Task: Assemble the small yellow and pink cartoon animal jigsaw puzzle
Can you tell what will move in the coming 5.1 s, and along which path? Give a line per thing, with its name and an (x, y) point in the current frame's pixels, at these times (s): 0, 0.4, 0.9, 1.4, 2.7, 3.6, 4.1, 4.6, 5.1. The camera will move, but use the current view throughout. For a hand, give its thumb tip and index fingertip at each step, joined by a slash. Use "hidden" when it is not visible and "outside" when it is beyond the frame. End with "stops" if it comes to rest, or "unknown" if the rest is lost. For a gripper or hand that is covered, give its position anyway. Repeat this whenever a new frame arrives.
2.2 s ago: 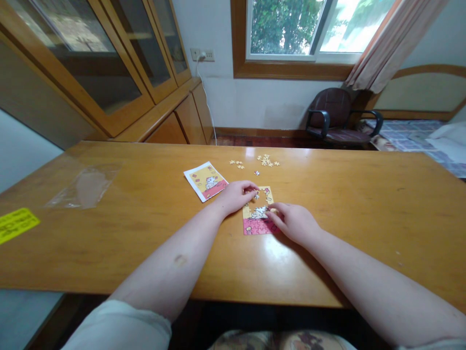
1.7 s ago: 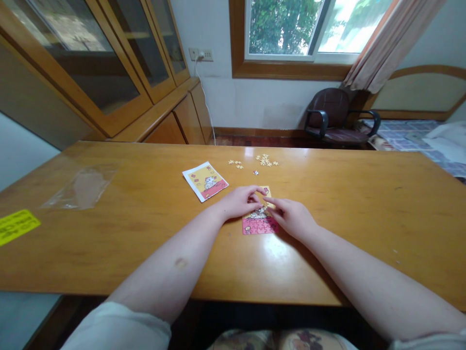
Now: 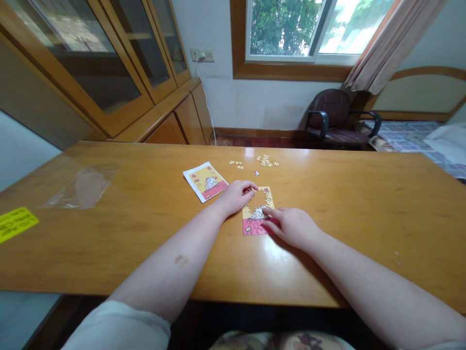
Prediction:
white patterned puzzle piece: (257, 173) (257, 173) (257, 173) (257, 173) (254, 173) (262, 203) (258, 201) stops
left hand: (254, 193)/(257, 191) (253, 192)/(257, 191) (251, 203)/(261, 208) (251, 203)/(260, 207) (244, 187)/(250, 188) stops
right hand: (265, 222)/(264, 212) (266, 218)/(265, 209) (270, 214)/(267, 208) (270, 213)/(268, 208) (258, 174)/(252, 172) (264, 205)/(262, 203) (260, 203)/(258, 200) stops

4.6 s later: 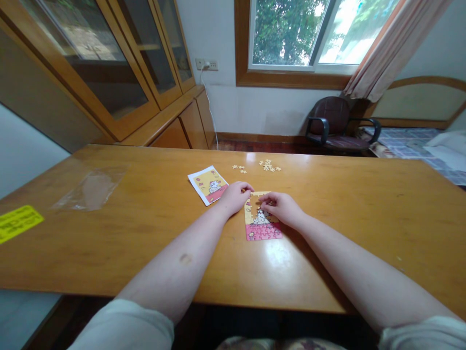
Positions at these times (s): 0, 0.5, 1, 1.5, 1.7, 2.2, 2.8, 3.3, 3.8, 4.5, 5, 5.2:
yellow puzzle piece: hidden hidden hidden hidden hidden (270, 175) (268, 185) (256, 214) stops
right hand: (262, 207)/(259, 203) (261, 208)/(257, 205) (268, 212)/(261, 216) (278, 187)/(276, 182) (269, 179)/(269, 172) (272, 179)/(270, 174) (269, 188)/(270, 187) (259, 219)/(253, 214) (256, 217)/(254, 213) (255, 219)/(254, 214) (257, 216)/(256, 215) (260, 219)/(255, 220)

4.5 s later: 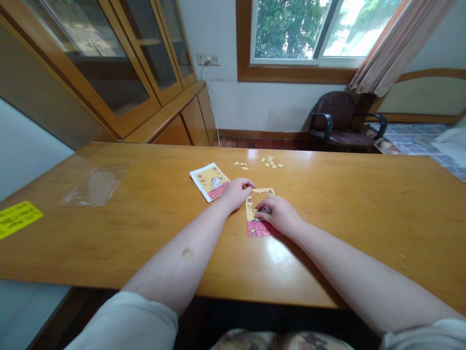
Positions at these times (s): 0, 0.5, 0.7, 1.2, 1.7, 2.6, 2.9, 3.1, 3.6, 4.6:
right hand: (257, 216)/(256, 211) (259, 213)/(258, 212) (262, 215)/(257, 217) (263, 213)/(258, 214) (263, 216)/(257, 216) (274, 195)/(269, 193) (281, 174)/(281, 169) (270, 166)/(274, 156) (265, 175)/(262, 166) (245, 164)/(247, 165)

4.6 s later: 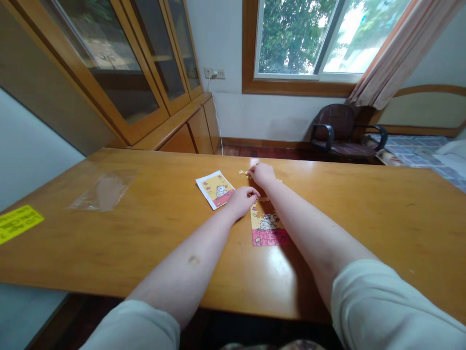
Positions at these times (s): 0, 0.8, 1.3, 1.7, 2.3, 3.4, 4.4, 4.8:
yellow puzzle piece: (248, 172) (266, 199) (264, 207) (264, 209) (266, 210) hidden hidden hidden
right hand: (249, 172)/(251, 173) (269, 199)/(267, 199) (268, 208)/(265, 208) (268, 209)/(264, 211) (273, 208)/(267, 213) (247, 171)/(243, 169) (248, 174)/(247, 173) (243, 177)/(244, 176)

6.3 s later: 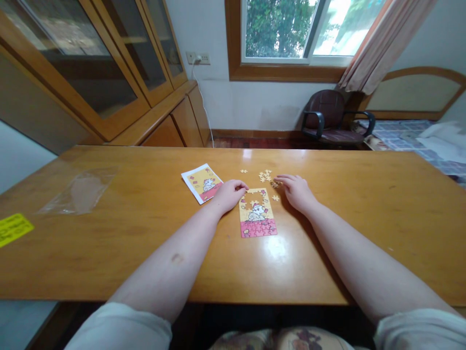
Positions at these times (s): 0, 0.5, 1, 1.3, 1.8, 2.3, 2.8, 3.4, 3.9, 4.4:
yellow puzzle piece: (276, 198) (276, 198) (262, 201) stops
right hand: (284, 185)/(273, 182) (278, 188)/(275, 188) (265, 201)/(260, 200) (261, 202)/(259, 199) (262, 201)/(259, 199) (267, 204)/(261, 206) (280, 195)/(277, 196) (276, 198)/(275, 199) (275, 199)/(272, 199) (272, 198)/(271, 198)

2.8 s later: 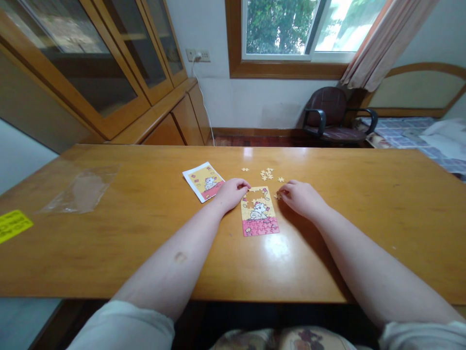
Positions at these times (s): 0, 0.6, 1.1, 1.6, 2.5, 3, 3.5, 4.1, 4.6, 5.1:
yellow puzzle piece: hidden hidden hidden hidden hidden hidden hidden (276, 176) (276, 178) (259, 192)
right hand: (282, 193)/(279, 194) (277, 197)/(277, 197) (277, 197)/(274, 198) (274, 197)/(273, 196) (272, 200)/(267, 200) (281, 184)/(278, 181) (272, 179)/(275, 170) (279, 176)/(276, 176) (279, 177)/(280, 178) (263, 192)/(261, 193)

